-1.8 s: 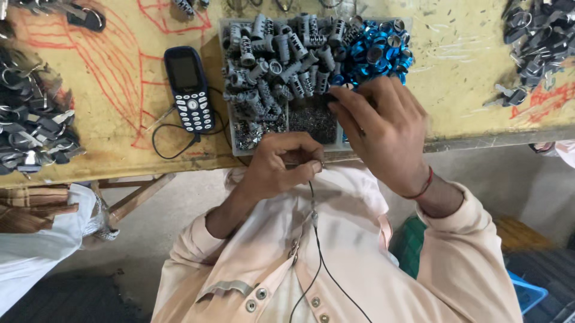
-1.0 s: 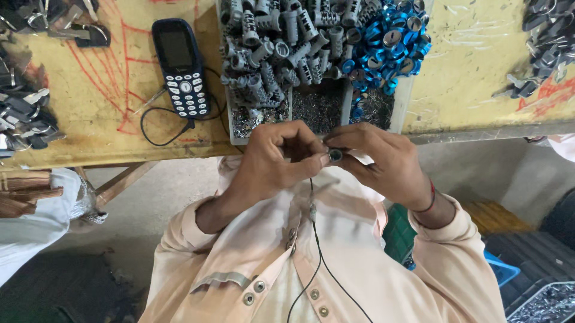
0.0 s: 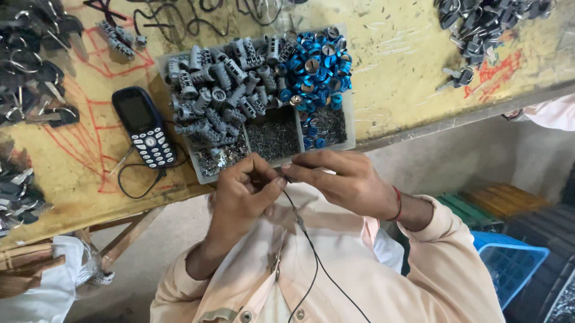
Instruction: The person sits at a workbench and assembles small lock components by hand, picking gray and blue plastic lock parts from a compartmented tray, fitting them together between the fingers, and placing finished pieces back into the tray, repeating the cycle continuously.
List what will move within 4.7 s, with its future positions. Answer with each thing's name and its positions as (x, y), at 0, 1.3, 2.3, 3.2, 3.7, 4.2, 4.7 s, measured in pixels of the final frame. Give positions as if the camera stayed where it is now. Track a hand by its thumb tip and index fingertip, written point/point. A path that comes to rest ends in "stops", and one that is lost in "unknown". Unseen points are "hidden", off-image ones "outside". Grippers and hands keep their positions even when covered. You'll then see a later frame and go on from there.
gray lock cylinder: (284, 175) (290, 179) (293, 180) (295, 172) (333, 130) (376, 84) (379, 84)
blue lock cap: hidden hidden (297, 179) (299, 173) (340, 132) (385, 86) (387, 87)
pair of black-headed keys on a ring: hidden hidden hidden (309, 164) (336, 144) (367, 121) (401, 96)
left hand: (283, 181)/(275, 182) (286, 184)/(283, 176) (291, 188)/(292, 170) (293, 177)/(298, 160) (297, 196)/(305, 183) (238, 166)/(232, 159) (241, 159)/(236, 154)
right hand: (312, 179)/(288, 167) (328, 119)/(329, 114) (291, 194)/(291, 163) (322, 153)/(314, 139) (318, 187)/(301, 160) (371, 103)/(369, 85) (288, 147)/(291, 139)

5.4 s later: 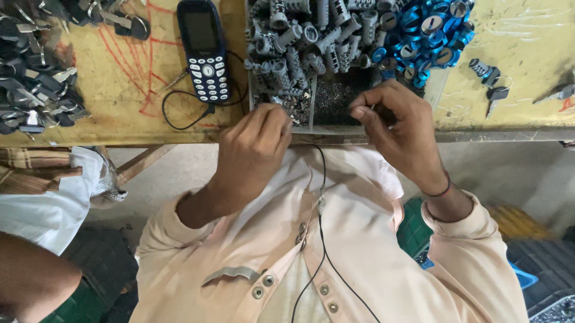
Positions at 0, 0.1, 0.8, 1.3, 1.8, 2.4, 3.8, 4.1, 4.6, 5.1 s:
left hand: (287, 125)/(283, 122) (289, 125)/(284, 122) (298, 124)/(290, 109) (292, 129)/(286, 119) (296, 133)/(294, 123) (305, 141)/(307, 134) (348, 149)/(350, 137) (345, 156)/(350, 145) (340, 162)/(344, 158) (342, 145)/(348, 141)
right hand: (358, 110)/(360, 108) (357, 111)/(360, 110) (336, 125)/(331, 127) (329, 132)/(320, 132) (332, 132)/(319, 137) (327, 144)/(330, 137) (368, 147)/(372, 139) (361, 162)/(364, 156) (361, 143)/(366, 129) (368, 101)/(376, 92)

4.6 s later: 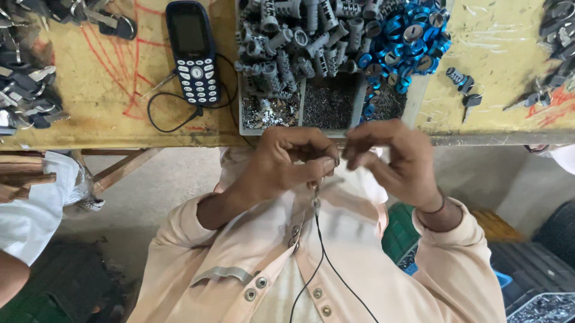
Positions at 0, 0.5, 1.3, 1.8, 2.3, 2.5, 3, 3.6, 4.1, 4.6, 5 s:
gray lock cylinder: (454, 75) (454, 75) (454, 75) (454, 75) (454, 75) (454, 75) (454, 75) (454, 75) (454, 75) (452, 79) (315, 126)
gray lock cylinder: hidden hidden (341, 148) (335, 155) (344, 161) (341, 167) (332, 155) (350, 156) (332, 161) (340, 155) hidden
blue lock cap: (462, 81) (462, 81) (462, 81) (462, 81) (462, 81) (462, 81) (462, 81) (462, 81) (462, 81) (459, 86) (327, 132)
blue lock cap: hidden hidden hidden hidden hidden hidden hidden (355, 157) (335, 161) (346, 157) hidden
pair of black-headed keys on a ring: (470, 95) (470, 95) (470, 95) (470, 95) (470, 95) (470, 95) (470, 95) (470, 95) (470, 95) (477, 99) (350, 148)
left hand: (327, 165)/(331, 161) (329, 148)/(335, 144) (331, 156)/(325, 154) (331, 160)/(332, 152) (334, 162)/(327, 157) (331, 170)/(325, 161) (331, 163)/(330, 150) (341, 163)/(337, 161) (332, 169)/(340, 141) (345, 164)/(347, 144) (338, 156)/(341, 141)
right hand: (347, 146)/(352, 133) (353, 106)/(361, 97) (356, 142)/(343, 133) (340, 165)/(346, 151) (350, 153)/(356, 149) (348, 161)/(354, 158) (371, 131)/(369, 122) (367, 159)/(362, 152) (340, 167)/(351, 140) (468, 110)/(493, 103) (353, 157)/(374, 151)

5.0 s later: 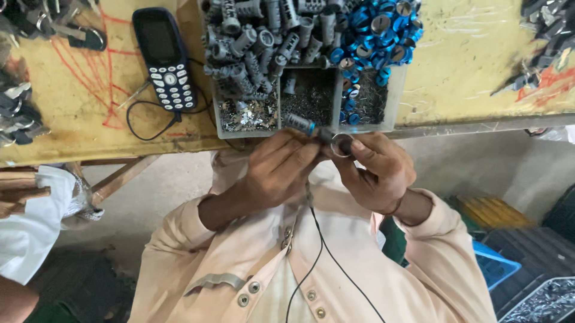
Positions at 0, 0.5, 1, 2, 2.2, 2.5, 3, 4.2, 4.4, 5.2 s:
gray lock cylinder: (290, 84) (290, 84) (290, 84) (290, 84) (290, 84) (290, 84) (290, 84) (290, 84) (290, 84) (329, 156)
left hand: (324, 152)/(323, 137) (285, 151)/(275, 145) (257, 131)/(262, 114) (316, 138)/(322, 127) (314, 145)/(319, 131) (317, 155)/(317, 141) (314, 147)/(318, 140) (315, 153)/(325, 150) (310, 157)/(315, 147) (319, 165)/(316, 161)
right hand: (342, 152)/(360, 145) (353, 104)/(383, 35) (315, 117)/(323, 109) (338, 131)/(332, 135) (333, 137)/(328, 138) (327, 146)/(335, 134) (378, 115)/(383, 106) (338, 147)/(331, 149) (331, 150)/(329, 149) (327, 161)/(334, 138)

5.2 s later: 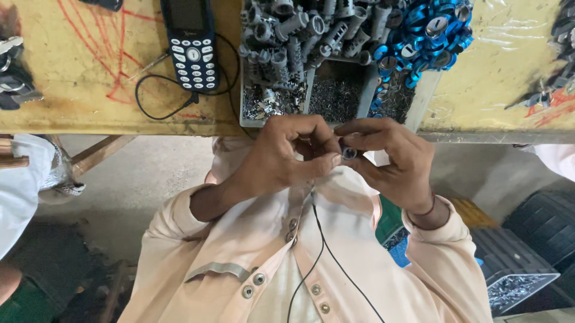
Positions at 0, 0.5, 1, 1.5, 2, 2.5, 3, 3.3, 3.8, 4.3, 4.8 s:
gray lock cylinder: (349, 153) (334, 141) (337, 146) (340, 155) (347, 152) (346, 154) (358, 145) (357, 150) (348, 144) (340, 139) (337, 142)
blue lock cap: hidden hidden hidden hidden hidden hidden (374, 140) (360, 149) (349, 145) (338, 140) (336, 143)
left hand: (335, 161)/(331, 156) (325, 146)/(317, 144) (326, 149)/(317, 145) (327, 159)/(315, 156) (341, 165)/(339, 142) (335, 166)/(343, 156) (333, 165)/(347, 152) (335, 161)/(339, 156) (334, 164)/(349, 143) (334, 144)/(347, 127) (333, 151)/(345, 132)
right hand: (339, 156)/(352, 134) (343, 137)/(346, 122) (346, 143)/(336, 135) (346, 151)/(338, 143) (334, 161)/(348, 134) (413, 95)/(414, 84) (380, 150)/(395, 140) (363, 158)/(362, 140) (345, 157)/(350, 133) (503, 49)/(508, 49) (494, 80)/(499, 77)

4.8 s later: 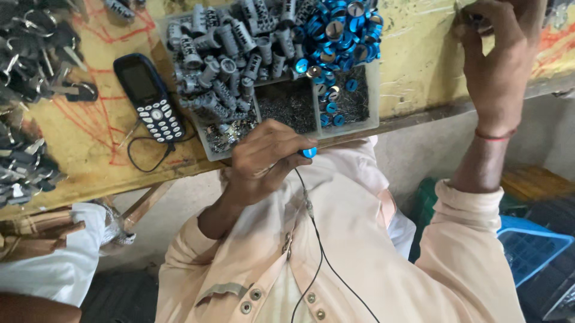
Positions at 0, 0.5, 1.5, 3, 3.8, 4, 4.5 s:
gray lock cylinder: (302, 152) (313, 152) hidden hidden (312, 168) (317, 165) (402, 53)
blue lock cap: (309, 152) (320, 151) hidden hidden (319, 166) (325, 163) (407, 63)
pair of black-headed keys on a ring: (476, 20) (349, 146) (323, 145) (337, 146) (332, 165) (333, 162) (406, 77)
left hand: (311, 159)/(311, 140) (311, 157)/(313, 138) (303, 165)/(311, 144) (309, 166)/(316, 146) (309, 175)/(313, 156) (316, 177)/(318, 157) (247, 142)/(241, 131)
right hand: (480, 38)/(482, 35) (388, 134)/(392, 125) (334, 143)/(333, 123) (315, 171)/(330, 127) (338, 172)/(345, 161) (334, 170)/(342, 155) (396, 83)/(393, 61)

